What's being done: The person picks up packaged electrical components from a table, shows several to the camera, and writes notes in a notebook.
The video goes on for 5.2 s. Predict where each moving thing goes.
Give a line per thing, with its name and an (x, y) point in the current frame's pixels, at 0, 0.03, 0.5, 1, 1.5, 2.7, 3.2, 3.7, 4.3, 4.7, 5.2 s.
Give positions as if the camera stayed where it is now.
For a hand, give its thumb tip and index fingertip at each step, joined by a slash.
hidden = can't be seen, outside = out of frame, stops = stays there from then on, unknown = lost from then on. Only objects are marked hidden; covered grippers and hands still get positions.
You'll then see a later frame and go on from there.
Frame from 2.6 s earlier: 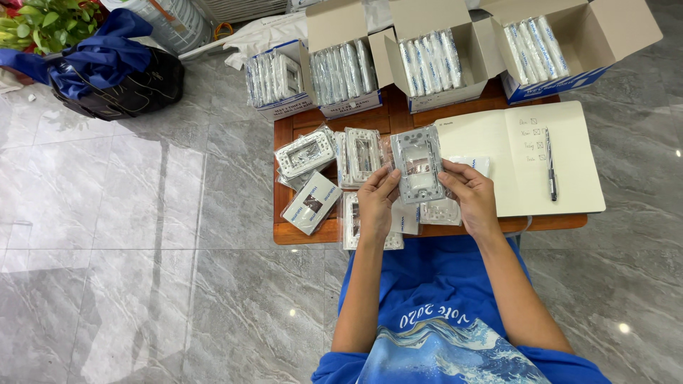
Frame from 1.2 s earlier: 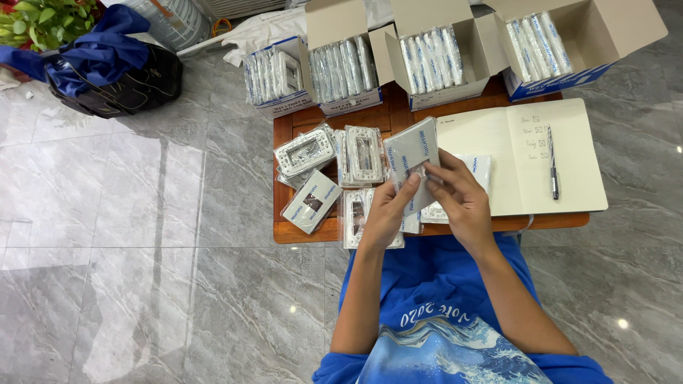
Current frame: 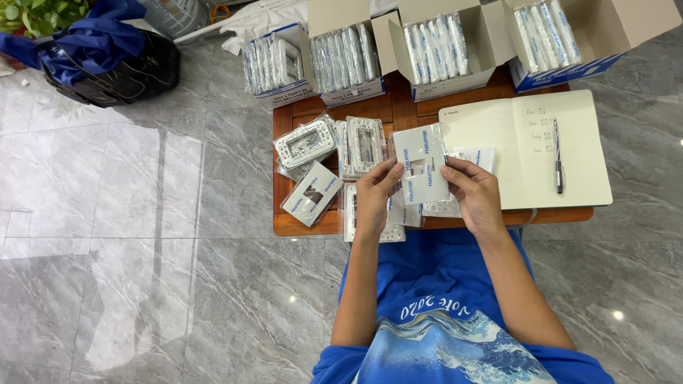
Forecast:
bagged silver-grey switch plate: (420, 164) (420, 164) (423, 158) (421, 163) (419, 162) (382, 100) (366, 22) (365, 29) (372, 35) stops
left hand: (406, 163)/(403, 155) (406, 163)/(403, 155) (413, 162)/(405, 147) (414, 174)/(419, 149) (396, 168)/(398, 152) (386, 113)/(365, 94) (360, 49)/(353, 12) (368, 50)/(363, 35) (381, 57)/(372, 52) (373, 56)/(369, 51) (376, 50)/(371, 39)
right hand: (440, 168)/(441, 157) (440, 168)/(441, 158) (446, 169)/(443, 156) (432, 169)/(433, 152) (438, 165)/(444, 144) (430, 163)/(432, 144) (401, 181)/(395, 165) (402, 179)/(396, 164) (399, 180)/(392, 170) (401, 177)/(393, 168) (405, 171)/(397, 163)

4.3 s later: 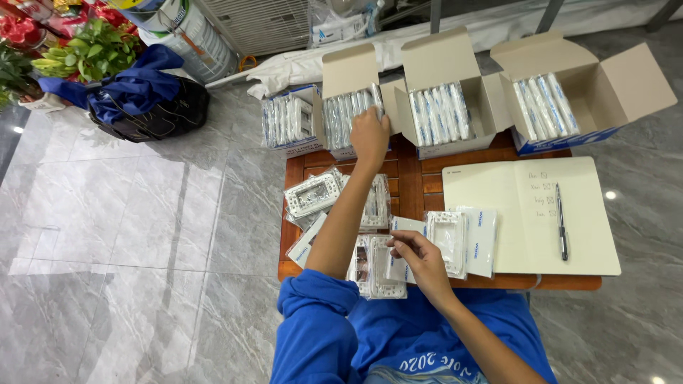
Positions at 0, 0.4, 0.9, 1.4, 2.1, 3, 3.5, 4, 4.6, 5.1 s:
bagged silver-grey switch plate: (377, 99) (377, 99) (377, 95) (378, 114) stops
black and clear pen: (561, 223) (561, 223) (561, 223) (561, 223) (631, 183) (599, 205) (600, 207) (599, 207) (587, 204) (549, 221)
left hand: (385, 119)/(377, 114) (378, 117)/(374, 112) (381, 112)/(376, 102) (456, 204)/(455, 178) (503, 278)/(515, 266) (501, 276)/(515, 263) (500, 277)/(515, 264) (500, 278)/(514, 265) (501, 280)/(513, 266) (393, 229)/(393, 209)
right hand: (397, 242)/(390, 232) (399, 240)/(391, 230) (402, 234)/(395, 224) (565, 213)/(575, 198) (594, 173)/(593, 175) (571, 189)/(577, 196) (568, 191)/(576, 198) (571, 191)/(578, 198) (566, 184)/(572, 181) (578, 215)/(552, 192)

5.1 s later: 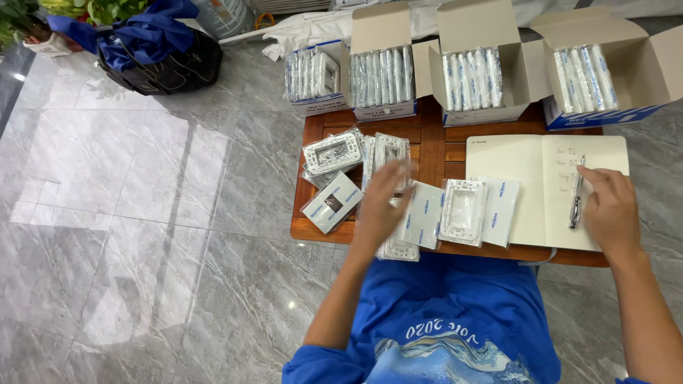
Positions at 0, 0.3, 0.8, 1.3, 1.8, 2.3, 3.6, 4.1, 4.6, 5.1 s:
bagged black switch plate with white back: (332, 153) (335, 151) (319, 145) (443, 147) (453, 168) (453, 168) (451, 172) (457, 174) (475, 179) (467, 176)
left hand: (415, 186)/(417, 166) (320, 150)/(304, 148) (296, 150)/(285, 143) (411, 153)/(397, 130) (411, 169)/(410, 156) (412, 169)/(407, 156) (414, 177)/(412, 168) (425, 190)/(416, 173) (450, 204)/(454, 196) (451, 202)/(452, 189)
right hand: (602, 192)/(579, 166) (606, 194)/(598, 169) (599, 189)/(600, 169) (493, 155)/(486, 140) (496, 174)/(493, 165) (494, 175)/(493, 164) (491, 168)/(493, 155) (498, 159)/(498, 146) (520, 140)/(499, 124) (482, 166)/(477, 152)

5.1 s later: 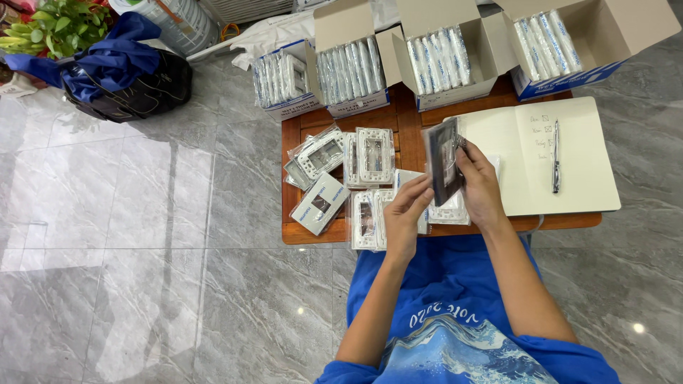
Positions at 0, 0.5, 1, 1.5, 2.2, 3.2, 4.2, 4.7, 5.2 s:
bagged black switch plate with white back: (445, 161) (448, 161) (428, 170) (424, 171) (428, 170) (440, 162) (446, 183) stops
left hand: (432, 189)/(431, 177) (425, 184)/(428, 173) (408, 171)/(402, 151) (402, 169)/(398, 157) (403, 169)/(401, 155) (421, 184)/(412, 161) (448, 191)/(442, 170) (430, 188)/(422, 168) (425, 185)/(419, 169)
right hand: (458, 150)/(451, 136) (459, 156)/(461, 136) (456, 176)/(444, 175) (449, 177)/(448, 157) (451, 176)/(455, 151) (471, 177)/(472, 149) (463, 173)/(443, 152) (473, 162)/(458, 156) (467, 163)/(461, 158)

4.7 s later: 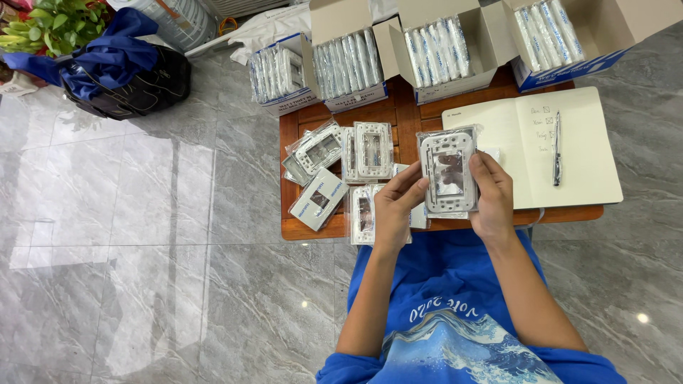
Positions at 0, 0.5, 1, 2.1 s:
bagged black switch plate with white back: (448, 173) (445, 172) (441, 176) (428, 168)
left hand: (429, 181)/(421, 161) (425, 178)/(418, 162) (447, 184)/(426, 148) (416, 180)/(406, 163)
right hand: (473, 154)/(457, 148) (466, 155)/(460, 150) (448, 179)/(437, 149) (455, 159)/(444, 155)

